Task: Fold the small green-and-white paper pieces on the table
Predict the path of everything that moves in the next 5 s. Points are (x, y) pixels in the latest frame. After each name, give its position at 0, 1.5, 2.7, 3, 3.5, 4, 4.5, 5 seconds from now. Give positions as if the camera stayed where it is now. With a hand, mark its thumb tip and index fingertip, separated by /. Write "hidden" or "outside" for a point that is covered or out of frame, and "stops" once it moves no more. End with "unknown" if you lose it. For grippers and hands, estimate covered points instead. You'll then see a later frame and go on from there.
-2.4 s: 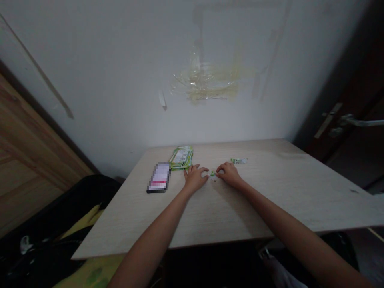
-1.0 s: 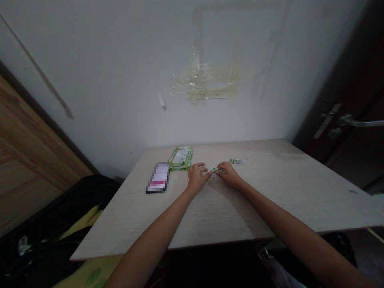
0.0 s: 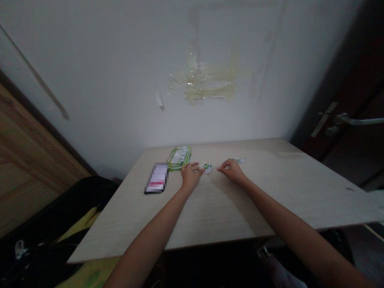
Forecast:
right hand: (217, 169)/(221, 171) (217, 169)/(216, 170) (216, 174)/(214, 174) stops

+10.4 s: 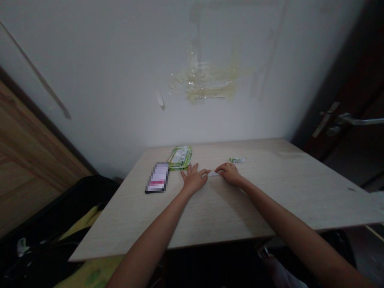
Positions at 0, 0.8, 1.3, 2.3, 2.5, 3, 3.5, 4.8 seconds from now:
right hand: (220, 172)/(215, 171) (219, 174)/(217, 170) (218, 174)/(216, 170) (218, 169)/(218, 171) (218, 169)/(218, 170) (216, 172)/(216, 171) (213, 173)/(216, 173) (211, 174)/(212, 171)

